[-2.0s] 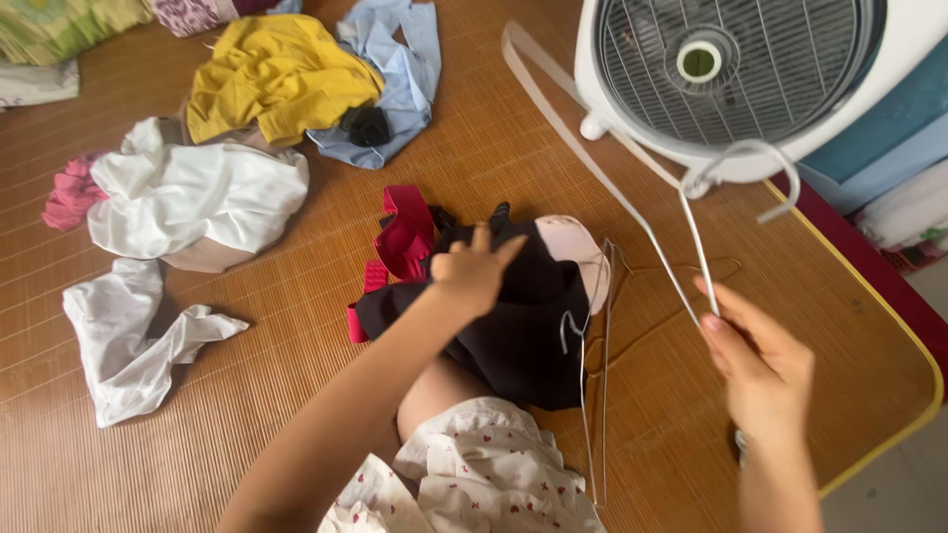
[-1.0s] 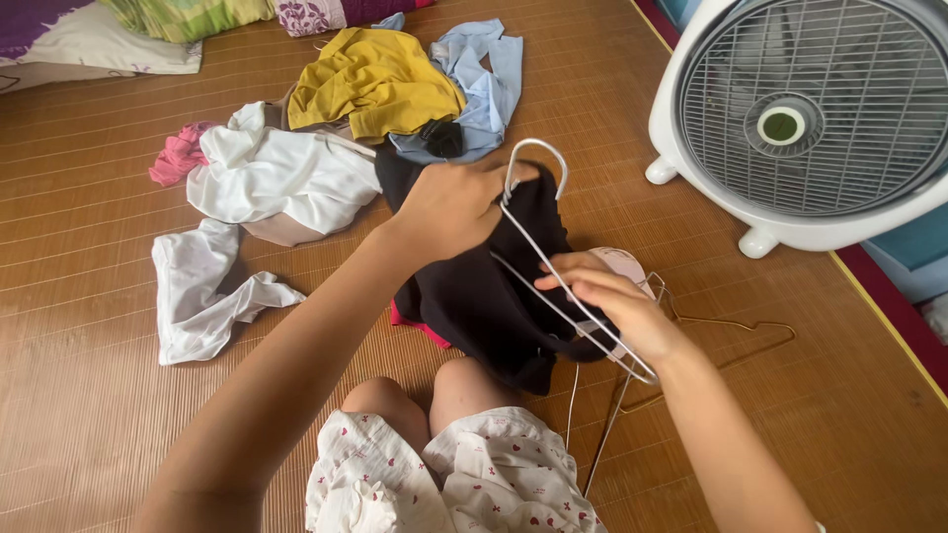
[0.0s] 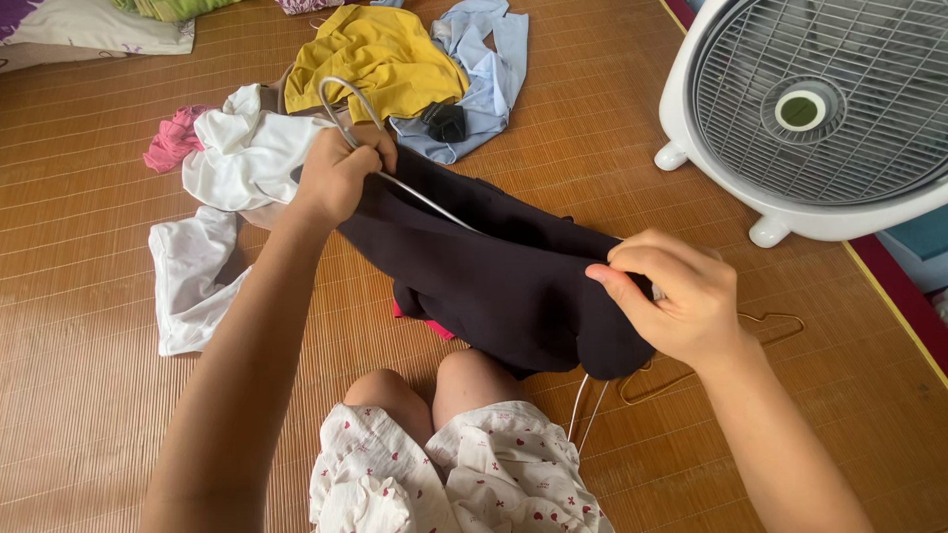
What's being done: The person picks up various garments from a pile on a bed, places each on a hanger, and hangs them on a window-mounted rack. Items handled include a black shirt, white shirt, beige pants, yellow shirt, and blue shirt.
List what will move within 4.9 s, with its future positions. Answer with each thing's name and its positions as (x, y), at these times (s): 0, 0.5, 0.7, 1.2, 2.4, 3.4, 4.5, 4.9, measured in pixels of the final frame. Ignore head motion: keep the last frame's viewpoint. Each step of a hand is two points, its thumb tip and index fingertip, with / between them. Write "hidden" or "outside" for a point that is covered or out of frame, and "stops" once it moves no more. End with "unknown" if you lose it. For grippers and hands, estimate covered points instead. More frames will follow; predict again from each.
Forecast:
black shirt: (489, 281) (491, 285) (467, 263) (465, 276) (543, 249) outside hidden hidden
white wire hanger: (415, 195) (466, 195) (402, 182) (409, 212) (646, 101) hidden hidden hidden
silver wire hanger: (587, 407) (587, 407) (587, 407) (608, 289) (648, 495) (648, 495) hidden hidden
left hand: (373, 157)/(383, 167) (453, 178)/(459, 185) (367, 161)/(382, 169) (382, 189)/(394, 196) (455, 81)/(473, 39) outside unknown
right hand: (589, 268)/(614, 268) (510, 236)/(502, 200) (619, 208)/(607, 197) (609, 250)/(599, 244) (787, 236)/(835, 247) unknown

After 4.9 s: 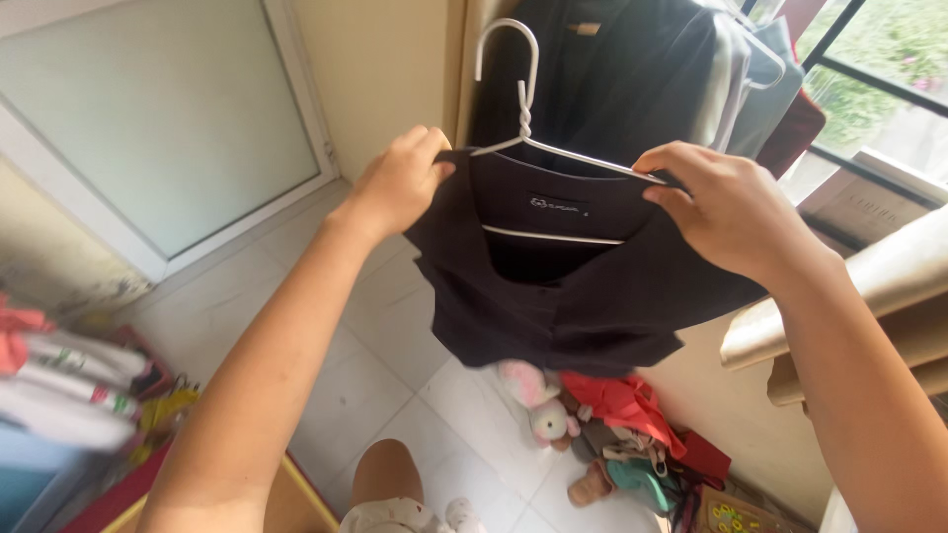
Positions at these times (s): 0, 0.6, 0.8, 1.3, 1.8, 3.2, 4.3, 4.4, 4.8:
black shirt: (563, 296) (538, 164) (542, 118) (549, 75) (556, 73) (523, 61) hidden hidden hidden
white wire hanger: (541, 155) (569, 32) outside outside outside outside hidden hidden hidden
left hand: (449, 166)/(440, 158) (500, 45)/(493, 43) outside outside outside outside outside outside unknown
right hand: (647, 193)/(644, 164) (646, 65)/(649, 50) (649, 13)/(652, 4) outside outside outside outside outside unknown

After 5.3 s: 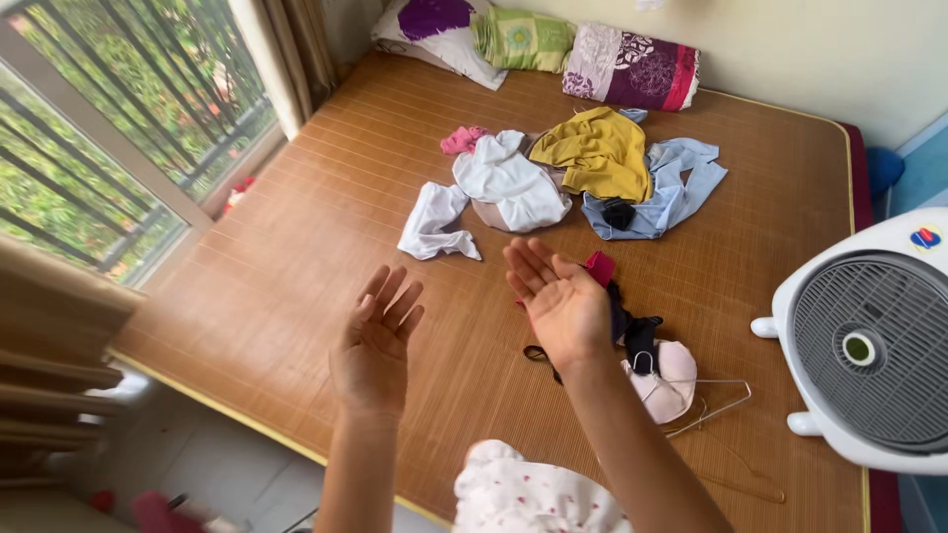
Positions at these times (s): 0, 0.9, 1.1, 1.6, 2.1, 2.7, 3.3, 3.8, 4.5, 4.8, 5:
white pants: (511, 181) (511, 181) (511, 181) (511, 181) (501, 169) (532, 198) (544, 194) (540, 153) (554, 179) (550, 194) (550, 172)
left hand: (367, 304)/(387, 275) (462, 111)/(472, 113) (486, 142)/(492, 146) (494, 181)/(497, 187) (495, 190)/(496, 203) (534, 159)/(546, 157) (528, 87)/(546, 87) (543, 53)/(568, 48) (537, 67)/(549, 54) (519, 86)/(525, 87) (518, 60)/(530, 58)
right hand: (559, 259)/(534, 243) (552, 153)/(544, 154) (559, 169)/(554, 170) (535, 202)/(534, 195) (520, 180)/(522, 180) (555, 136)/(552, 142) (576, 165)/(569, 158) (587, 69)/(610, 59) (583, 102)/(589, 103) (586, 114)/(597, 127) (634, 99)/(638, 89)

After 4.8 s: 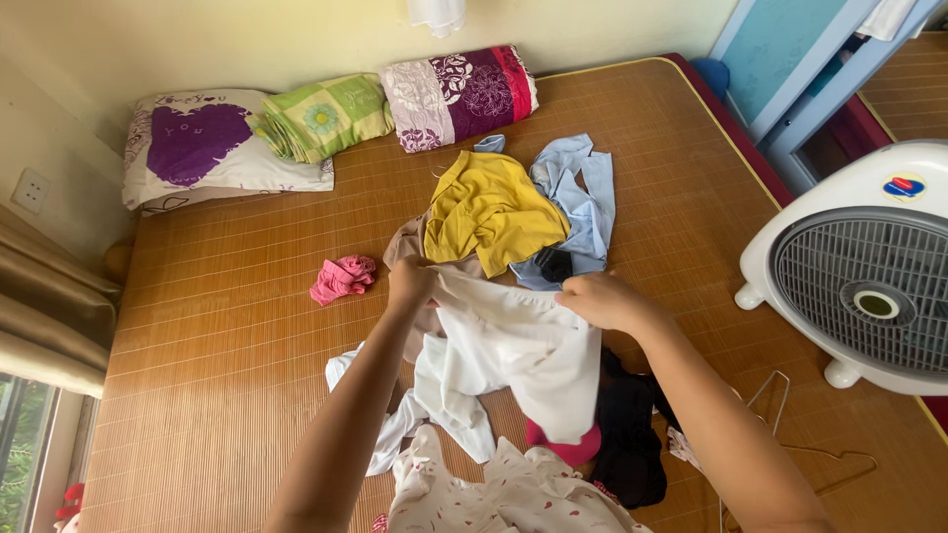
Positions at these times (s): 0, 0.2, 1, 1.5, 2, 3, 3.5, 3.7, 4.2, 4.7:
white pants: (511, 348) (498, 323) (493, 274) (483, 278) (464, 351) (486, 317) (521, 326) (523, 293) (510, 295) (513, 299)
left hand: (428, 271)/(433, 264) (415, 248)/(427, 235) (408, 183)/(410, 154) (421, 192)/(449, 114) (491, 240)/(510, 202) (598, 285)/(606, 262) (516, 247)/(518, 246) (647, 362)/(636, 363) (588, 342)/(584, 347) (511, 347)/(521, 312)
right hand: (557, 296)/(576, 303) (605, 251)/(604, 237) (613, 191)/(627, 178) (596, 215)/(589, 213) (490, 267)/(486, 272) (503, 271)/(493, 274) (510, 284)/(498, 286) (525, 298)/(513, 299) (470, 249)/(456, 250) (446, 246)/(431, 250)

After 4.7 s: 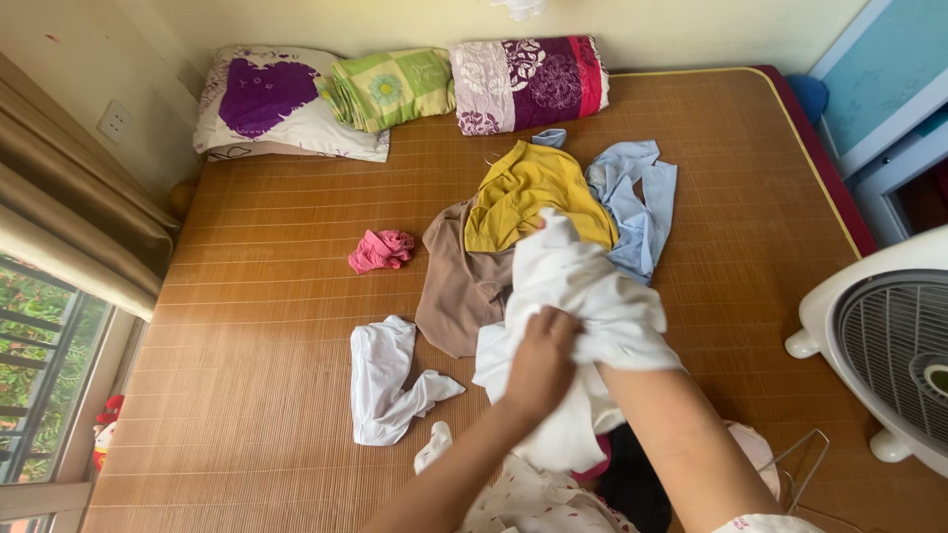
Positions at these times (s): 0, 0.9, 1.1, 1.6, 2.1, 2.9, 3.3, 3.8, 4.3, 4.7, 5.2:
white pants: (570, 311) (540, 295) (500, 312) (533, 324) (527, 294) (563, 294) (568, 324) (573, 325) (574, 308) (578, 301) (505, 293)
left hand: (559, 360)/(577, 327) (425, 260)/(446, 235) (469, 254)/(493, 224) (647, 350)/(684, 298) (546, 258)/(539, 262) (656, 376)/(660, 378) (586, 246)/(574, 245) (607, 286)/(593, 285) (640, 357)/(604, 343) (633, 450)/(672, 401) (456, 229)/(463, 222)
right hand: (507, 244)/(490, 244) (876, 240)/(886, 229) (647, 279)/(628, 261) (469, 291)/(451, 293) (504, 217)/(487, 219) (513, 242)/(497, 242) (513, 234)/(498, 234) (510, 237)/(497, 238) (511, 240)/(500, 239) (509, 238)/(498, 238) (524, 271)/(503, 273)

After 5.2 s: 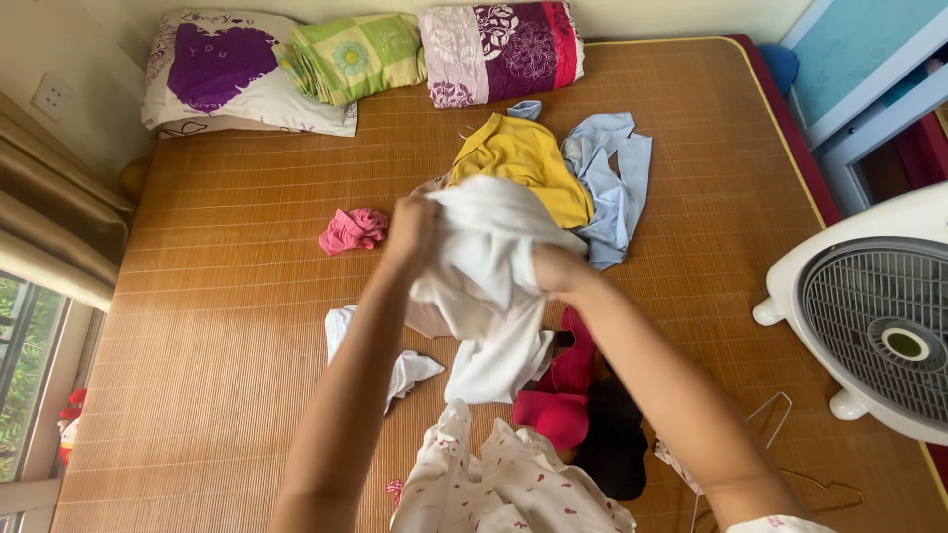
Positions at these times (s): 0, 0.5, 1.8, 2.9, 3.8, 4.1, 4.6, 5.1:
silver wire hanger: (767, 417) (767, 417) (767, 417) (767, 417) (767, 417) (767, 417) (767, 417) (842, 438)
white pants: (489, 274) (557, 277) (508, 333) (478, 300) (529, 267) (574, 311) (631, 366) (648, 335)
left hand: (436, 209)/(443, 200) (423, 209)/(433, 207) (517, 255)/(513, 248) (402, 192)/(398, 220) (437, 134)/(458, 93) (533, 180)/(572, 141) (687, 299)/(734, 284) (721, 352)/(774, 330)
right hand: (506, 251)/(485, 254) (824, 158)/(854, 141) (558, 267)/(549, 263) (585, 229)/(576, 219) (702, 213)/(739, 212) (755, 299)/(779, 305) (812, 423)/(810, 427) (679, 454)/(689, 444)

